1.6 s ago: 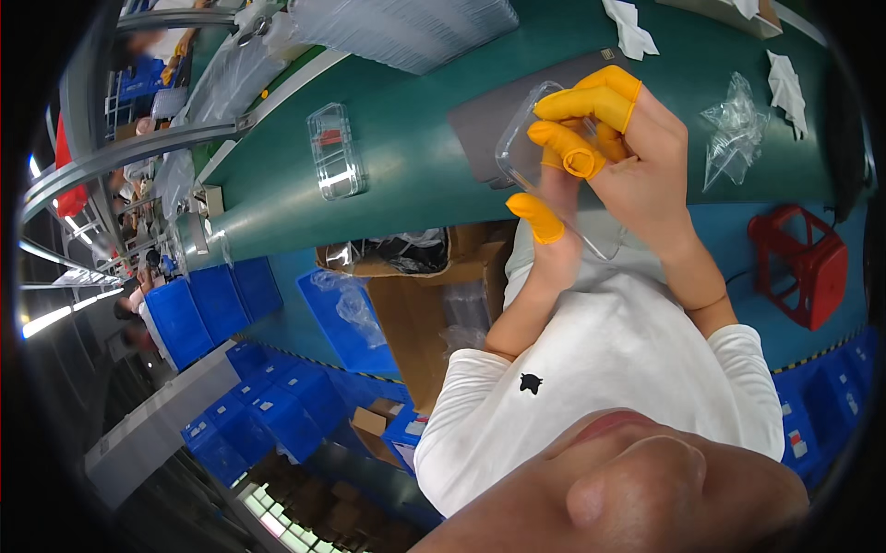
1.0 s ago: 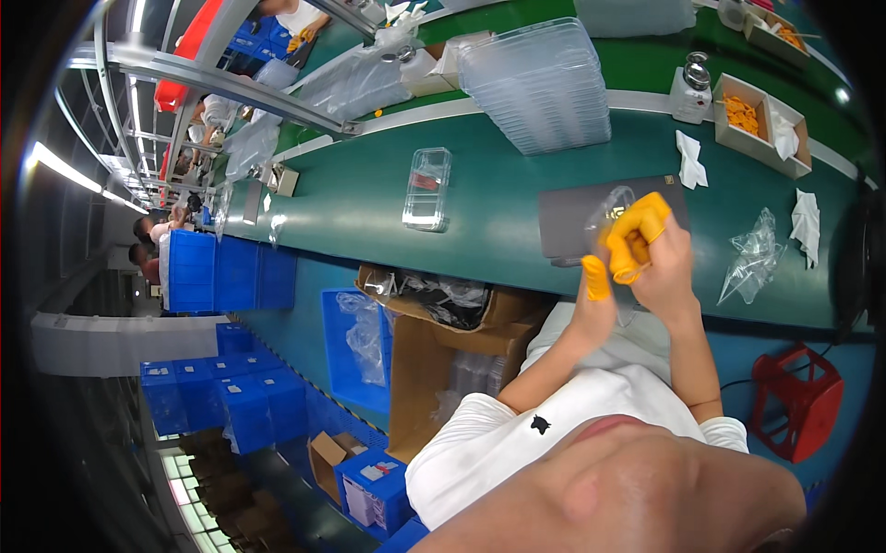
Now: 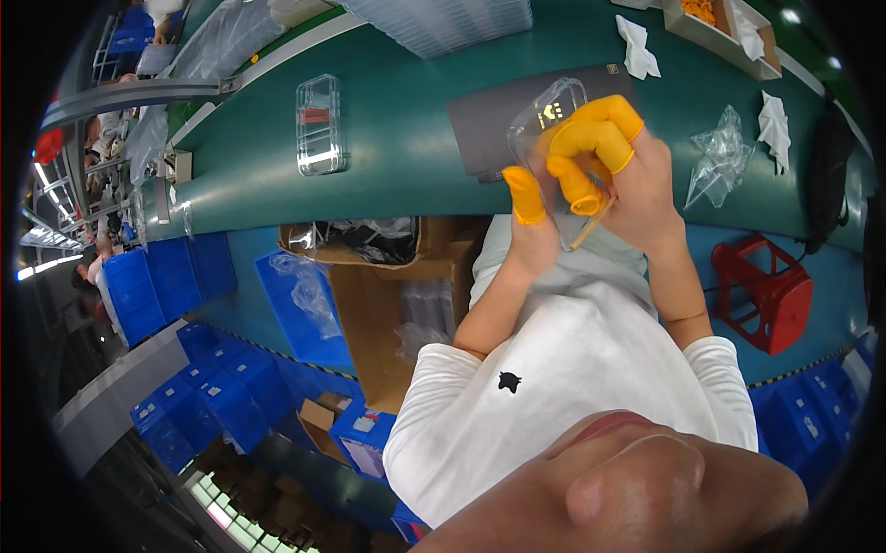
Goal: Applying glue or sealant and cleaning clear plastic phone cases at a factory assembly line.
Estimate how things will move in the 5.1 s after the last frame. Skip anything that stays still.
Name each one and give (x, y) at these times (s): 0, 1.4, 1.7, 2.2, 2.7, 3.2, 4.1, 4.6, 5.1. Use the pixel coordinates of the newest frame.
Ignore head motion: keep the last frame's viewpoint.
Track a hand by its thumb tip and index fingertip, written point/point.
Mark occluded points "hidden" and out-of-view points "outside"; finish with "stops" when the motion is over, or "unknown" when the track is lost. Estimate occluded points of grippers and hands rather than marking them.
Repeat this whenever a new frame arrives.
clear phone case: (556, 163) (434, 147) (438, 145) (436, 151) (542, 138) (565, 126) (589, 181) (618, 197) (614, 199)
thin wooden stick: (588, 228) hidden hidden hidden hidden hidden (775, 185) (747, 178) (740, 179)
clear protective film: (556, 160) (749, 160) (708, 152) (718, 163) hidden hidden hidden hidden hidden
left hand: (510, 176)/(564, 123) (361, 193)/(426, 94) (368, 188)/(428, 95) (376, 196)/(431, 100) (586, 193)/(492, 97) (612, 164)/(528, 91) (518, 145)/(644, 180) (565, 167)/(652, 168) (568, 180)/(645, 172)
right hand: (559, 164)/(572, 135) (779, 183)/(785, 171) (725, 154)/(737, 144) (750, 162)/(746, 145) (732, 140)/(735, 108) (634, 143)/(625, 103) (798, 154)/(745, 95) (674, 113)/(678, 97) (646, 113)/(663, 94)

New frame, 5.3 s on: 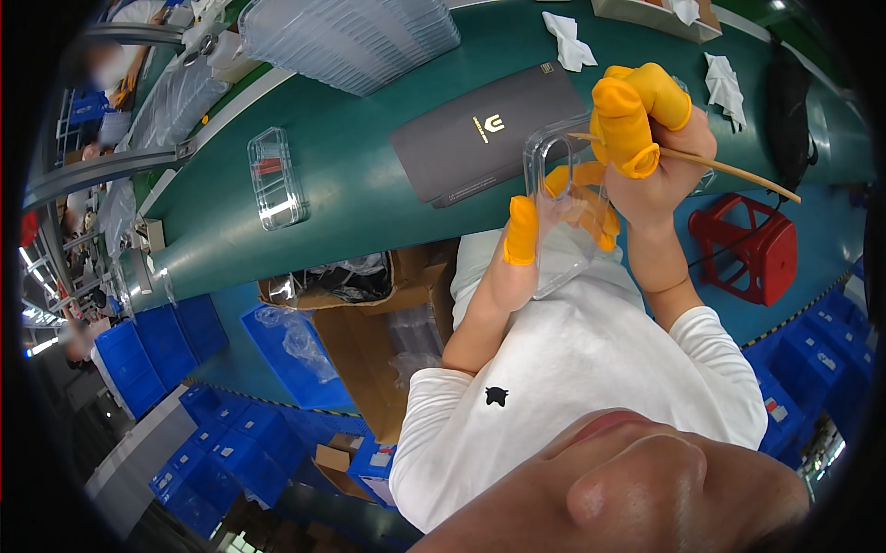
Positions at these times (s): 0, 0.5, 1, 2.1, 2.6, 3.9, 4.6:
clear phone case: (566, 205) (567, 201) (545, 199) (531, 188) (458, 159) (467, 165) (520, 187)
thin wooden stick: (689, 158) (689, 137) (597, 174) (605, 191) (516, 236) hidden (644, 115)
clear protective film: hidden hidden (545, 196) (533, 185) (475, 171) (677, 130) hidden
left hand: (526, 210)/(580, 184) (522, 191)/(582, 168) (489, 189)/(578, 161) (477, 180)/(558, 153) (414, 166)/(465, 120) (384, 168)/(510, 119) (430, 166)/(560, 155)
right hand: (574, 111)/(587, 91) (605, 105)/(598, 86) (550, 126)/(548, 99) (558, 142)/(555, 108) (516, 187)/(522, 162) (702, 130)/(710, 113) (586, 105)/(553, 98)

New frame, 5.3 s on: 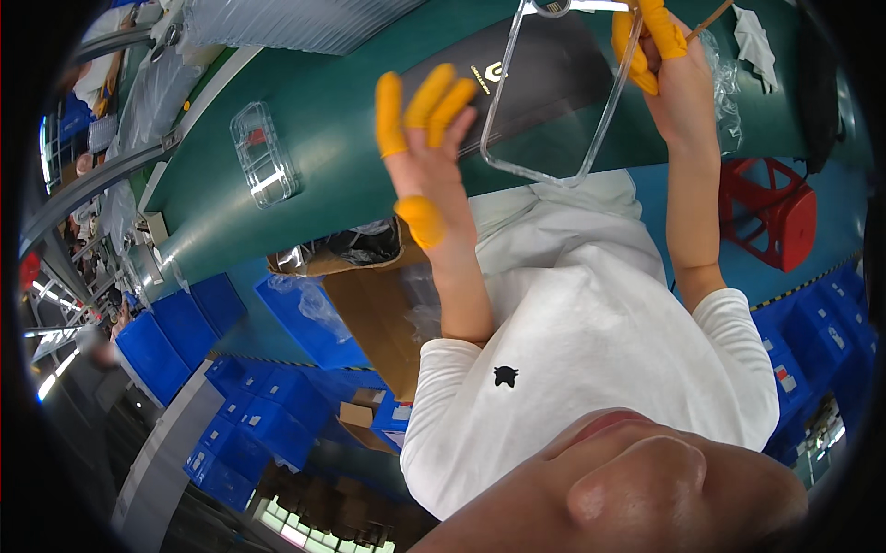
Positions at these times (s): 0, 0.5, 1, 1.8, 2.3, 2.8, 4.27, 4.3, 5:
clear phone case: (561, 83) (586, 67) (550, 73) (248, 172) (254, 158) (255, 157) (243, 169) stops
thin wooden stick: (703, 24) (740, 36) (719, 35) (653, 20) (655, 20) (656, 22) (709, 40) (711, 40) (707, 69)
left hand: (412, 188)/(408, 82) (617, 171)/(449, 77) (576, 135)/(434, 68) (289, 178)/(235, 215) (292, 160)/(248, 194) (291, 162)/(240, 194) outside unknown
right hand: outside/(620, 20) (722, 14)/(697, 35) (696, 14)/(671, 25) (597, 18)/(577, 6) (605, 20)/(591, 10) (607, 24)/(594, 13) (670, 12)/(611, 8) (678, 13)/(616, 7) (712, 25)/(641, 23)

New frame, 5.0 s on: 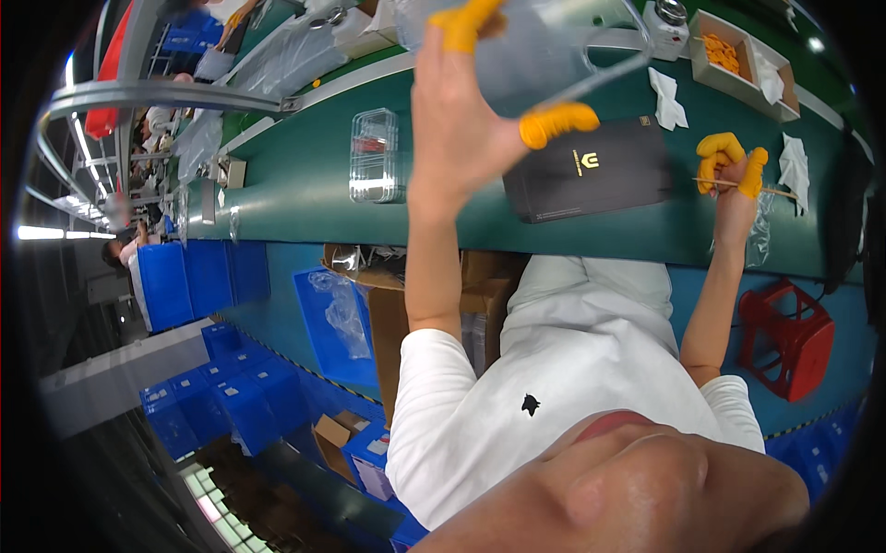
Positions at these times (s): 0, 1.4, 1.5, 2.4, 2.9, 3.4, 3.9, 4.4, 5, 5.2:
thin wooden stick: (745, 187) (722, 196) (724, 197) (721, 201) hidden hidden hidden hidden (591, 139) (569, 138)
stack of clear plastic trays: (498, 55) (498, 55) (498, 55) (498, 55) (490, 29) (488, 34) (507, 25) (511, 31) stops
left hand: (584, 115)/outside outside (502, 4)/outside (499, 26)/outside (420, 17)/(454, 21) (438, 32)/(468, 29) (448, 22)/(475, 17) outside outside outside
right hand: (754, 151)/(704, 144) (699, 151)/(672, 147) (697, 153)/(671, 149) (697, 157)/(671, 154) (562, 96)/(556, 90) (552, 73)/(555, 64) (571, 65)/(561, 46) (650, 101)/(632, 68) (572, 126)/(570, 111) (546, 132)/(550, 114)

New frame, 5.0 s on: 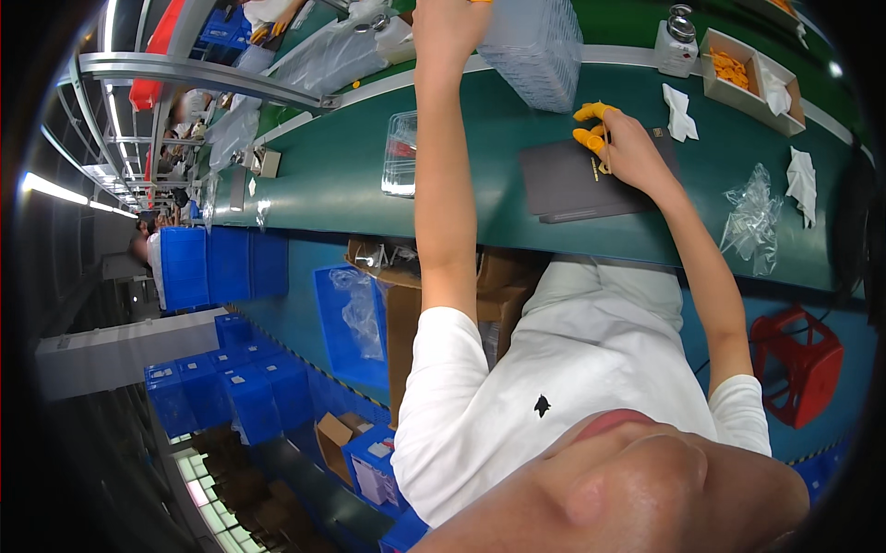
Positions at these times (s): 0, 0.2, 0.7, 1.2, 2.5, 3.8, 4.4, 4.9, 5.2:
clear phone case: hidden hidden hidden hidden (605, 201) (599, 194) (593, 189) (584, 196) (595, 198)
thin wooden stick: (605, 149) (584, 149) (531, 150) (517, 151) (681, 186) (713, 204) (611, 236) (627, 242) (628, 252)
clear protective film: hidden hidden hidden hidden (605, 201) (599, 194) (593, 189) (584, 196) (595, 198)
left hand: outside outside outside outside (560, 192)/(607, 160) (558, 196)/(597, 152) (613, 201)/(589, 149) (552, 200)/(566, 149) (570, 205)/(576, 154)
right hand: (587, 137)/(585, 123) (563, 142)/(568, 126) (521, 144)/(526, 121) (511, 142)/(516, 123) (641, 145)/(644, 148) (666, 151)/(649, 144) (610, 193)/(608, 157) (598, 189)/(596, 165) (602, 166)/(606, 151)

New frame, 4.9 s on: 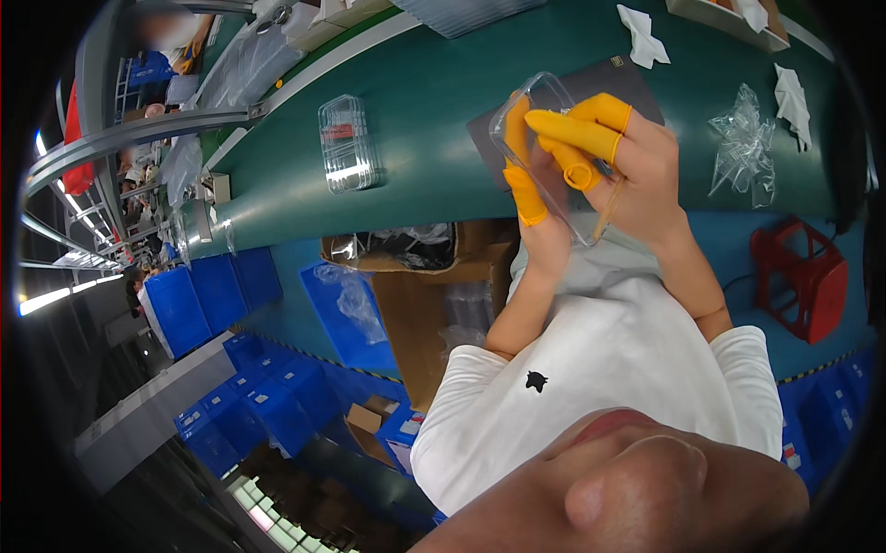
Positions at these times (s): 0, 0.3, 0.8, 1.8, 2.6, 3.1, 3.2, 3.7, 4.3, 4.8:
clear phone case: (547, 159) (561, 157) (563, 156) (484, 154) (553, 151) (530, 145) (518, 139) (440, 142) (439, 147) (538, 119)
thin wooden stick: (608, 207) (610, 217) (649, 227) (727, 250) (777, 191) (749, 195) (755, 204) (809, 237) (757, 93) (747, 80)
clear protective film: (547, 159) (561, 157) (563, 156) (597, 185) (683, 173) (653, 166) (657, 168) (720, 183) (731, 143) hidden
left hand: (508, 175)/(515, 104) (531, 175)/(529, 107) (550, 174)/(529, 115) (421, 171)/(443, 103) (475, 162)/(487, 79) (485, 195)/(423, 104) (481, 180)/(416, 92) (444, 175)/(375, 131) (456, 159)/(392, 122) (591, 145)/(481, 92)
right hand: (563, 148)/(555, 121) (562, 118)/(564, 99) (556, 119)/(569, 102) (659, 195)/(670, 184) (738, 153)/(732, 149) (697, 165)/(697, 154) (702, 174)/(703, 164) (793, 190)/(801, 170) (755, 128)/(760, 110) (729, 105)/(726, 75)

